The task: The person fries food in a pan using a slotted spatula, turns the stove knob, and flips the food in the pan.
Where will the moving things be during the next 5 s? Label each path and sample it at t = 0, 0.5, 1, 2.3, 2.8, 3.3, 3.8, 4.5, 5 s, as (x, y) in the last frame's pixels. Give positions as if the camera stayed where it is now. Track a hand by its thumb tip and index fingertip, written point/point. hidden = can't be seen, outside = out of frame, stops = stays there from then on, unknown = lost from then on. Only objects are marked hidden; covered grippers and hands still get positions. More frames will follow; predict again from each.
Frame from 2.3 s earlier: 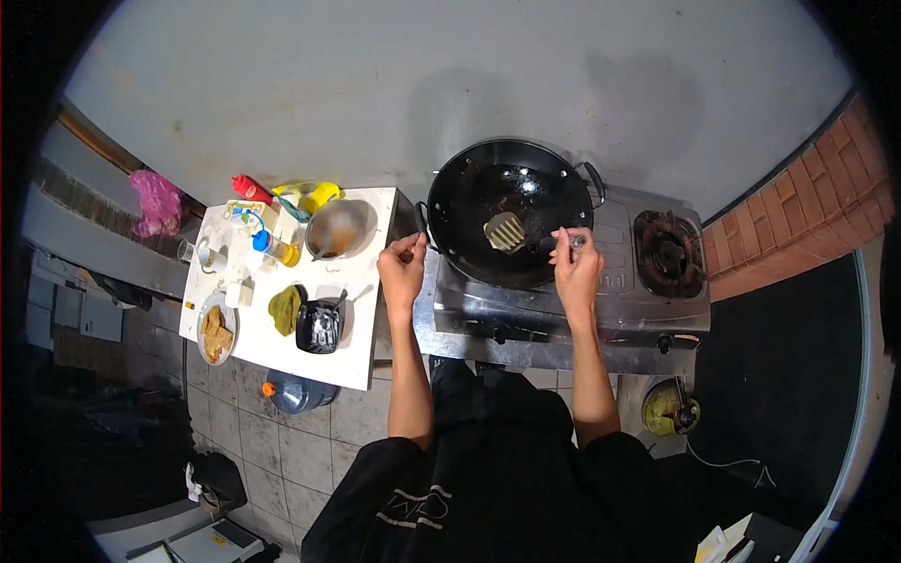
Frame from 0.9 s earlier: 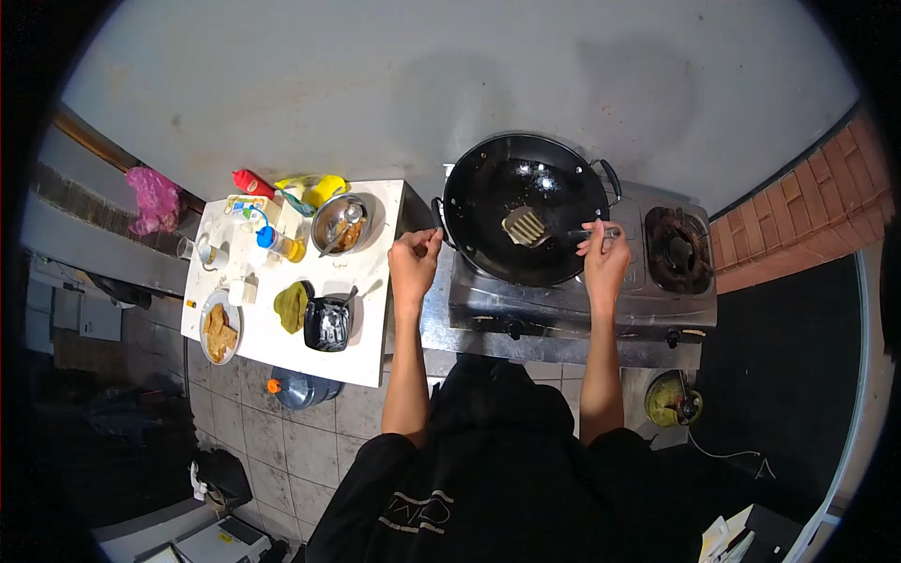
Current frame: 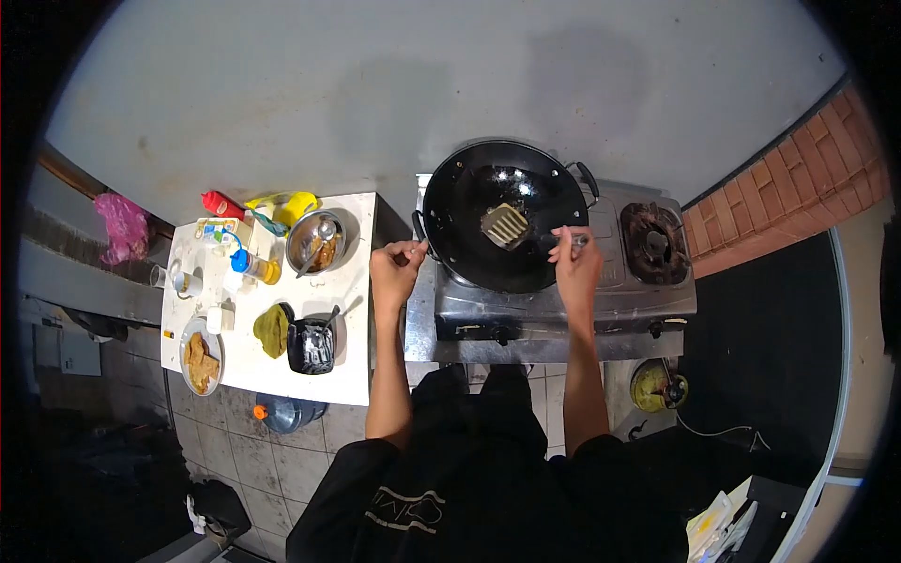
slotted metal spatula: (524, 232) (529, 239) (532, 242) (521, 235) (522, 234) (555, 201) (538, 229) (557, 227) (527, 238)
square piece of fried dough: (503, 225) (503, 225) (503, 225) (503, 225) (503, 225) (503, 225) (493, 242) (501, 225) (502, 231)
right hand: (566, 229)/(562, 235) (570, 234)/(567, 238) (576, 230)/(572, 236) (566, 229)/(562, 235) (569, 230)/(565, 234) (582, 204)/(582, 199) (584, 197)/(578, 202) (594, 218)/(592, 220) (566, 227)/(563, 237)

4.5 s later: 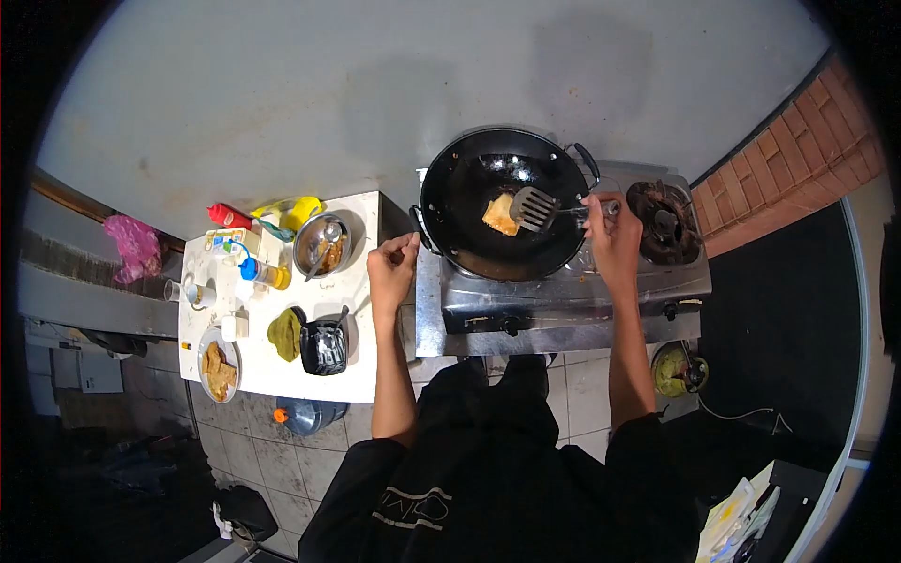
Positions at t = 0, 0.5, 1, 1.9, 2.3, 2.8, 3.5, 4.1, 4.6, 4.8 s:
slotted metal spatula: (555, 211) (527, 224) (522, 223) (524, 229) (528, 219) (540, 228) (549, 213) (552, 212) (542, 206) (521, 200)
right hand: (592, 199)/(591, 201) (566, 210)/(564, 221) (560, 217)/(560, 222) (564, 217)/(562, 222) (570, 212)/(568, 216) (572, 212)/(571, 215) (593, 198)/(589, 203) (578, 199)/(580, 203) (551, 186)/(558, 187) (530, 181)/(538, 179)

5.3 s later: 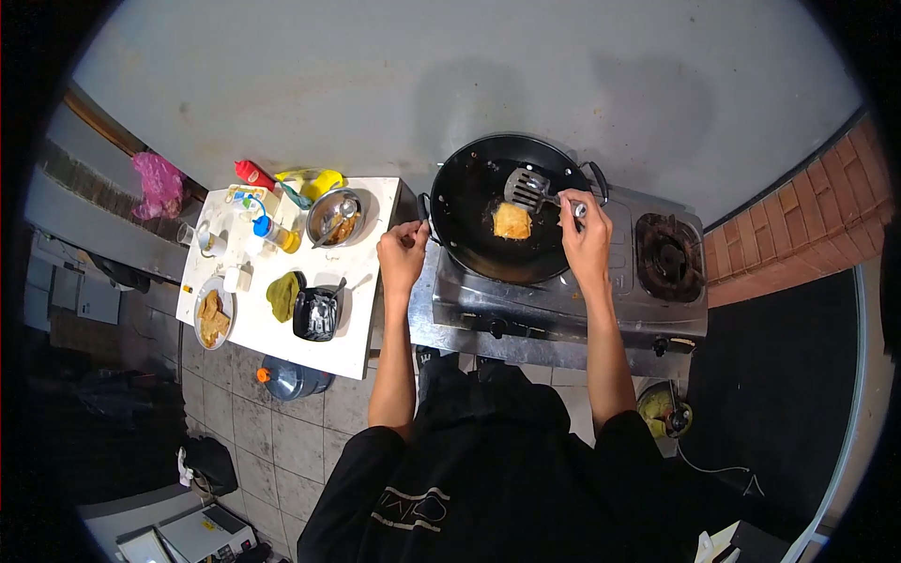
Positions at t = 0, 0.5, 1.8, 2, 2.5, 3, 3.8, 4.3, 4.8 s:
slotted metal spatula: (545, 196) (567, 217) (557, 216) (561, 212) (559, 213) (554, 213) (554, 216) (545, 220) (523, 224)
right hand: (564, 202)/(567, 196) (591, 215)/(593, 213) (569, 216)/(574, 211) (574, 212)/(578, 208) (572, 212)/(576, 208) (568, 213)/(572, 209) (578, 222)/(581, 217) (569, 222)/(572, 218) (557, 223)/(556, 219)

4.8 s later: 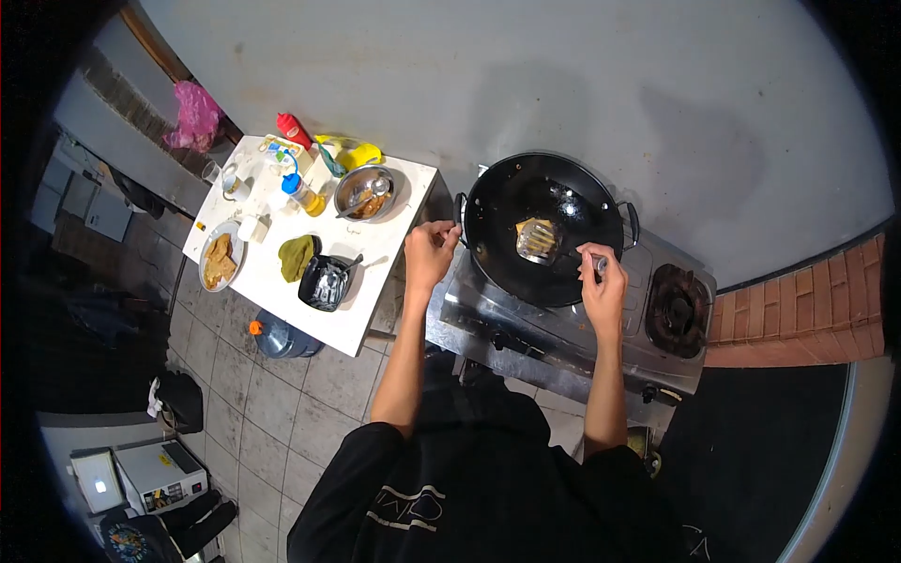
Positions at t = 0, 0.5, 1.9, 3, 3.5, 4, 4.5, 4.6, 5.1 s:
slotted metal spatula: (553, 248) (549, 239) (549, 254) (572, 251) (571, 243) (570, 236) (560, 218) (560, 227) (542, 225)
right hand: (585, 255)/(586, 251) (572, 246)/(575, 241) (602, 253)/(595, 259) (614, 251)/(611, 255) (601, 247)/(605, 246) (589, 227)/(593, 227) (588, 216)/(592, 216) (582, 217)/(586, 218) (562, 197)/(572, 202)

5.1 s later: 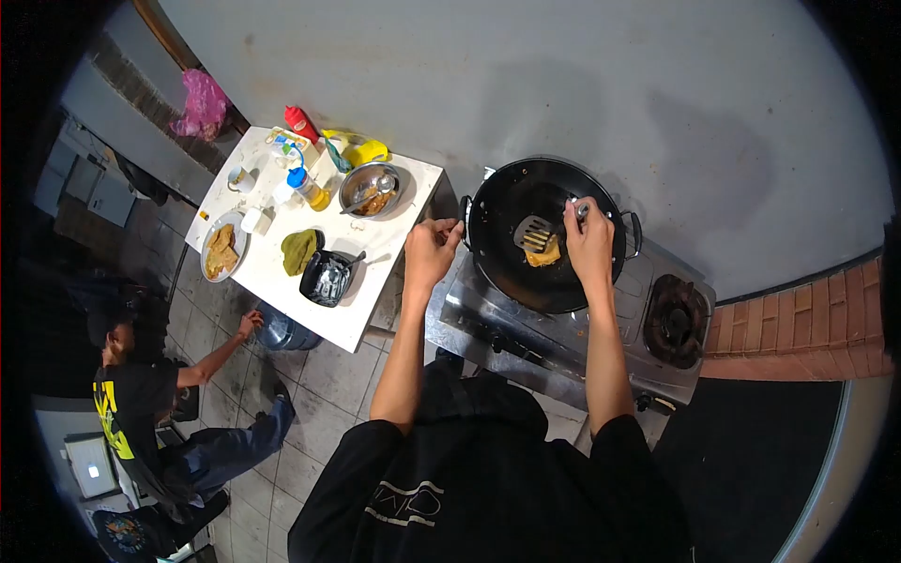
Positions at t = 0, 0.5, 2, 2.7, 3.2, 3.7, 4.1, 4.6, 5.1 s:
slotted metal spatula: (546, 232) (530, 220) (548, 220) (541, 187) (539, 184) (541, 184) (477, 117) (380, 133) (386, 187)
left hand: (461, 226)/(453, 223) (462, 221)/(452, 220) (462, 217)/(453, 219) (466, 221)/(455, 225) (466, 220)/(454, 225) (465, 220)/(455, 226) (465, 221)/(457, 226) (448, 228)/(451, 221) (372, 229)/(363, 244)
right hand: (567, 205)/(576, 211) (563, 186)/(567, 196) (616, 209)/(605, 214) (557, 174)/(564, 178) (565, 175)/(568, 181) (566, 171)/(568, 177) (514, 106)/(514, 108) (385, 138)/(388, 129) (384, 205)/(387, 192)

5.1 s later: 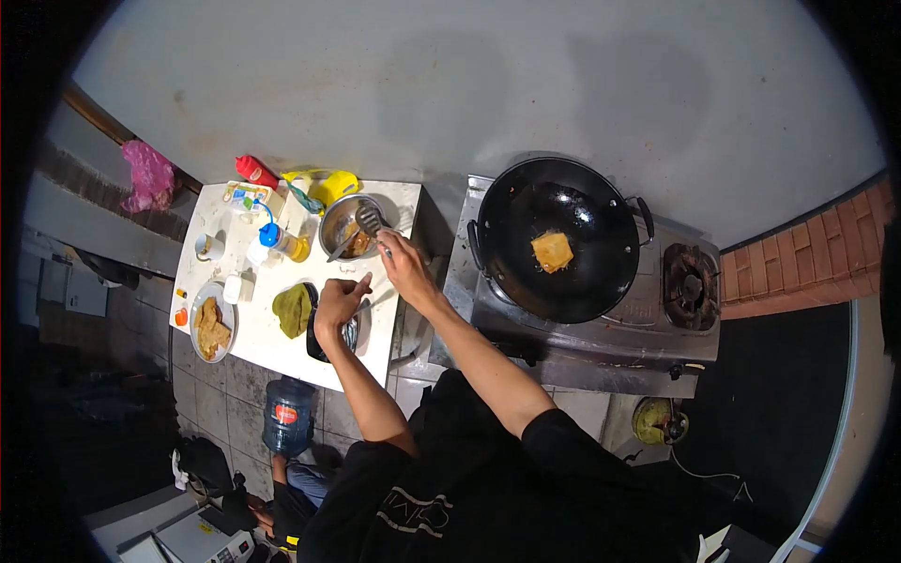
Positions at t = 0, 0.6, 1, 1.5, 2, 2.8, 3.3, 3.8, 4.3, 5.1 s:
slotted metal spatula: (376, 228) (385, 227) (477, 214) (622, 273) (580, 270) (579, 267) (607, 285) (620, 290) (596, 287) (611, 286)
left hand: (372, 278)/(365, 293) (386, 268)/(386, 287) (423, 265)/(420, 278) (480, 255)/(465, 265) (475, 246)/(463, 254) (474, 246)/(457, 253) (456, 273)/(446, 278) (479, 295)/(467, 293) (475, 251)/(463, 252) unknown
right hand: (379, 248)/(379, 234) (394, 251)/(394, 234) (546, 267)/(544, 250) (671, 291)/(663, 288) (616, 274)/(618, 275) (608, 271)/(615, 274) (653, 286)/(651, 284) (646, 300)/(643, 297) (621, 299)/(621, 295) (633, 276)/(634, 280)

